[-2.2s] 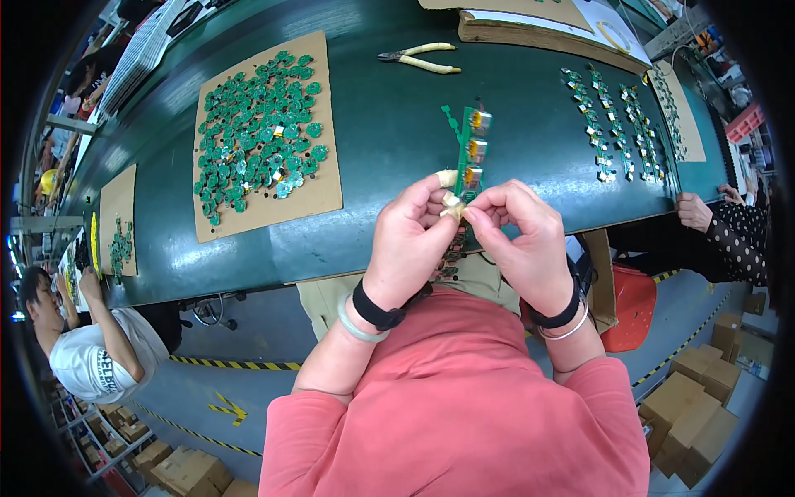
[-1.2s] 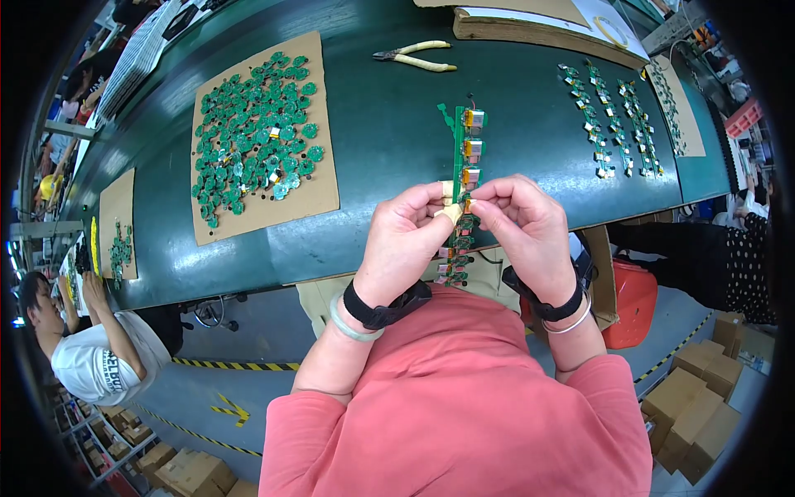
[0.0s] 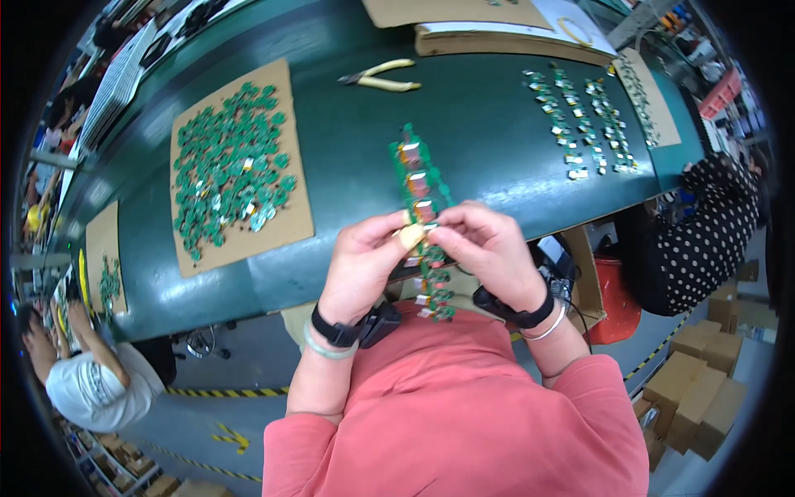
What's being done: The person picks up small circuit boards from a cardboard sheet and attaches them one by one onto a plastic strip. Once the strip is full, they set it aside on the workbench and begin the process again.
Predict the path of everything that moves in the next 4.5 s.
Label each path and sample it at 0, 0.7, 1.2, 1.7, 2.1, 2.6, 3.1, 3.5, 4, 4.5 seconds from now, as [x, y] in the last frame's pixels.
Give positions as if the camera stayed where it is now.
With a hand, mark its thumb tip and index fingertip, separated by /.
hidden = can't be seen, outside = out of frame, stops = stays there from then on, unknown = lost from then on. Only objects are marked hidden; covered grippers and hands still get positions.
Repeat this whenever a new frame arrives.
green circuit board panel strip: [417, 224] [438, 200] [424, 199] [421, 207] [427, 203] [422, 195] [428, 202] [427, 213] [422, 213] [406, 212]
left hand: [416, 230]/[425, 214] [420, 234]/[435, 213] [415, 225]/[421, 206] [419, 228]/[426, 209] [420, 241]/[423, 215] [419, 231]/[421, 206] [421, 236]/[429, 213] [417, 234]/[427, 219] [414, 225]/[424, 214] [396, 229]/[409, 213]
right hand: [438, 233]/[438, 228] [454, 195]/[448, 196] [449, 214]/[444, 207] [451, 208]/[449, 198] [433, 241]/[432, 224] [454, 233]/[457, 219] [444, 228]/[449, 219] [438, 227]/[443, 219] [431, 223]/[437, 214] [430, 238]/[427, 224]

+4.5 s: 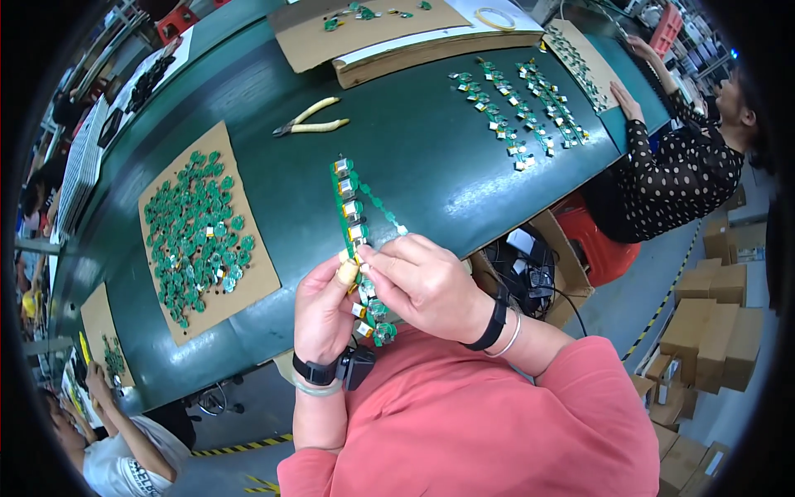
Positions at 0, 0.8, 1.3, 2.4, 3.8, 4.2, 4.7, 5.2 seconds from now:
green circuit board panel strip: [353, 248] [368, 241] [376, 230] [363, 227] [361, 229] [353, 222] [363, 215] [359, 215]
left hand: [349, 266]/[359, 247] [353, 264]/[367, 246] [377, 276]/[386, 253] [374, 271]/[376, 258] [371, 272]/[375, 250] [363, 280]/[367, 259] [378, 285]/[383, 257] [378, 278]/[371, 241]
right hand: [378, 268]/[371, 256] [384, 265]/[386, 264] [389, 250]/[388, 246] [398, 254]/[394, 243] [392, 267]/[391, 258] [387, 274]/[387, 263] [389, 252]/[386, 248] [397, 262]/[391, 257]

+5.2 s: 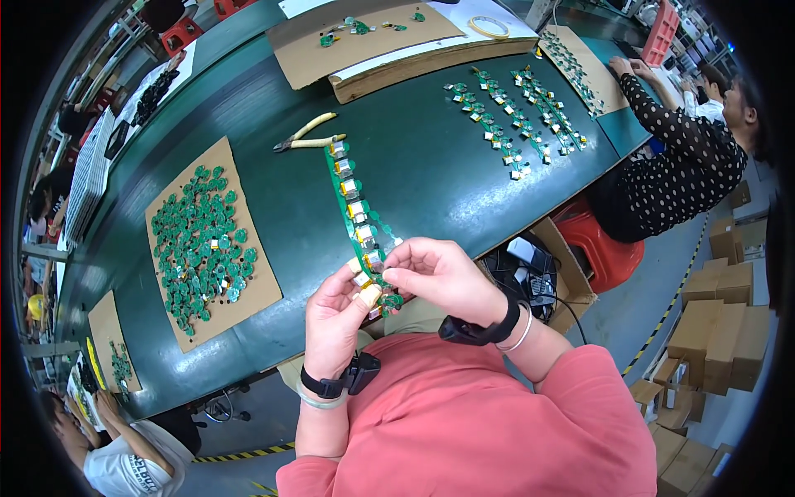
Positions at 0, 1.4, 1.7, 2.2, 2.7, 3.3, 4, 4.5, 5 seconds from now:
green circuit board panel strip: [354, 230] [343, 220] [345, 217] [353, 217] [353, 224] [348, 230] [318, 219] [330, 218] [346, 228]
left hand: [373, 290]/[367, 255] [370, 282]/[359, 242] [370, 282]/[359, 241] [374, 285]/[361, 242] [374, 282]/[364, 246] [360, 289]/[363, 249] [354, 286]/[339, 241] [361, 291]/[347, 244] [361, 298]/[359, 251]
right hand: [391, 275]/[386, 270] [393, 280]/[390, 266] [397, 275]/[392, 265] [394, 278]/[393, 269] [392, 278]/[389, 268] [378, 260]/[373, 255] [379, 283]/[368, 271] [383, 267]/[378, 265] [385, 267]/[377, 270]

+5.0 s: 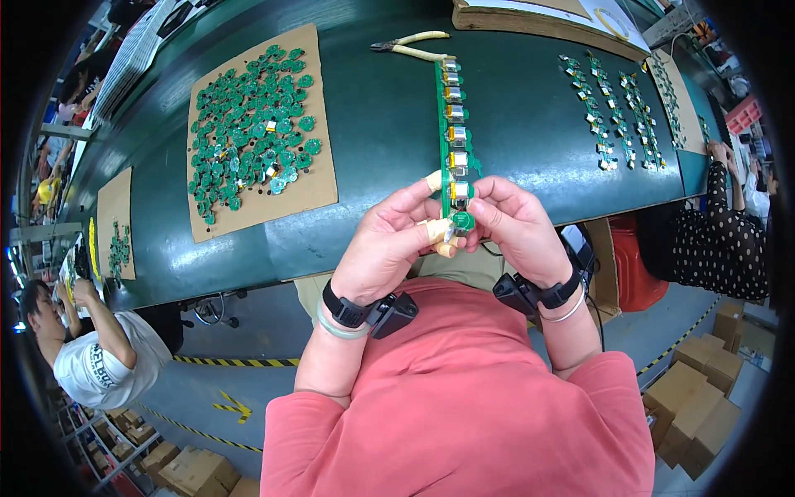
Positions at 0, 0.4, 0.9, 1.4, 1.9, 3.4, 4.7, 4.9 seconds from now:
green circuit board panel strip: [447, 147] [433, 135] [438, 130] [437, 143] [429, 138] [448, 137] [456, 110] [452, 114]
bunch of round circuit boards with batteries: hidden hidden hidden hidden hidden [436, 189] [346, 81] [298, 53]
bunch of round circuit boards with batteries: hidden hidden hidden hidden hidden [437, 81] [440, 56] [430, 60]
left hand: [444, 226]/[450, 176] [449, 213]/[444, 163] [449, 216]/[442, 163] [450, 217]/[448, 168] [433, 227]/[433, 186] [419, 123]/[421, 118] [349, 66]/[352, 69] [305, 41]/[303, 39]
right hand: [476, 202]/[464, 202] [475, 221]/[475, 200] [470, 219]/[474, 207] [472, 217]/[475, 208] [453, 226]/[454, 230] [456, 169]/[452, 166] [462, 143]/[456, 143] [458, 158]/[454, 157]

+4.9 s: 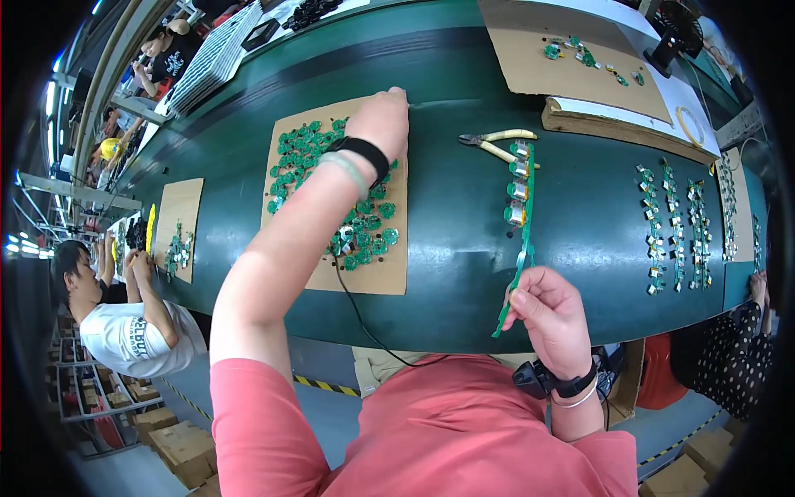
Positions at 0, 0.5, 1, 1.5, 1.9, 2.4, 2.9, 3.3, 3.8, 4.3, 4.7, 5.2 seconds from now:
green circuit board panel strip: [525, 239] [523, 245] [498, 253] [482, 325] [480, 326] [521, 291] [531, 282] stops
bunch of round circuit boards with batteries: [517, 184] [520, 194] [491, 207] [488, 286] [486, 279] [457, 214] [323, 106] [323, 121] hidden hidden hidden hidden
small round green circuit board: hidden [412, 149] [412, 149] [412, 149] [412, 149] [412, 149] [412, 149] [412, 149] [413, 145] [388, 115] hidden hidden
left hand: [396, 111]/[393, 107] [389, 115]/[379, 114] [498, 174]/[504, 188] [499, 254]/[504, 259] [499, 238]/[507, 254] [466, 186]/[467, 197] [328, 105]/[329, 101] [332, 126]/[336, 117] [403, 154]/[416, 143] [390, 134]/[393, 121] [378, 139]/[382, 117] [502, 331]/[522, 292]
right hand: [520, 293]/[517, 288] [517, 299]/[517, 295] [497, 317]/[497, 313] [510, 293]/[501, 289] [510, 283]/[501, 283] [532, 249]/[529, 251] [566, 253]/[557, 247] [574, 248]/[561, 247] [575, 246]/[562, 246] [575, 248]/[561, 246] [563, 254]/[553, 250] [635, 250]/[636, 238]

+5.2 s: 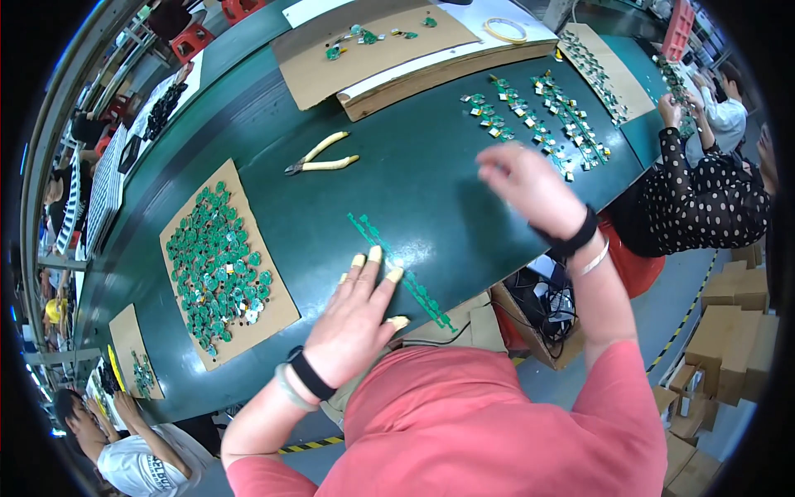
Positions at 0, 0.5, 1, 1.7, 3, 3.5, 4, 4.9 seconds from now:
green circuit board panel strip: [400, 271] [408, 268] [405, 274] hidden [361, 320] stops
green circuit board panel strip: [494, 129] [509, 148] [457, 200] [360, 308] [364, 333] [367, 330] [370, 324] [382, 334]
left hand: [394, 314]/[391, 271] [422, 294]/[410, 258] [369, 256]/[362, 229] [332, 269]/[337, 254] [355, 287]/[354, 271] [350, 289]/[346, 267] [358, 288]/[355, 266] [357, 293]/[360, 267]
right hand: [488, 172]/[486, 161] [500, 117]/[505, 118] [459, 174]/[460, 171] [357, 269]/[352, 248] [360, 296]/[349, 277] [375, 293]/[369, 278] [373, 283]/[371, 272] [376, 290]/[376, 283]

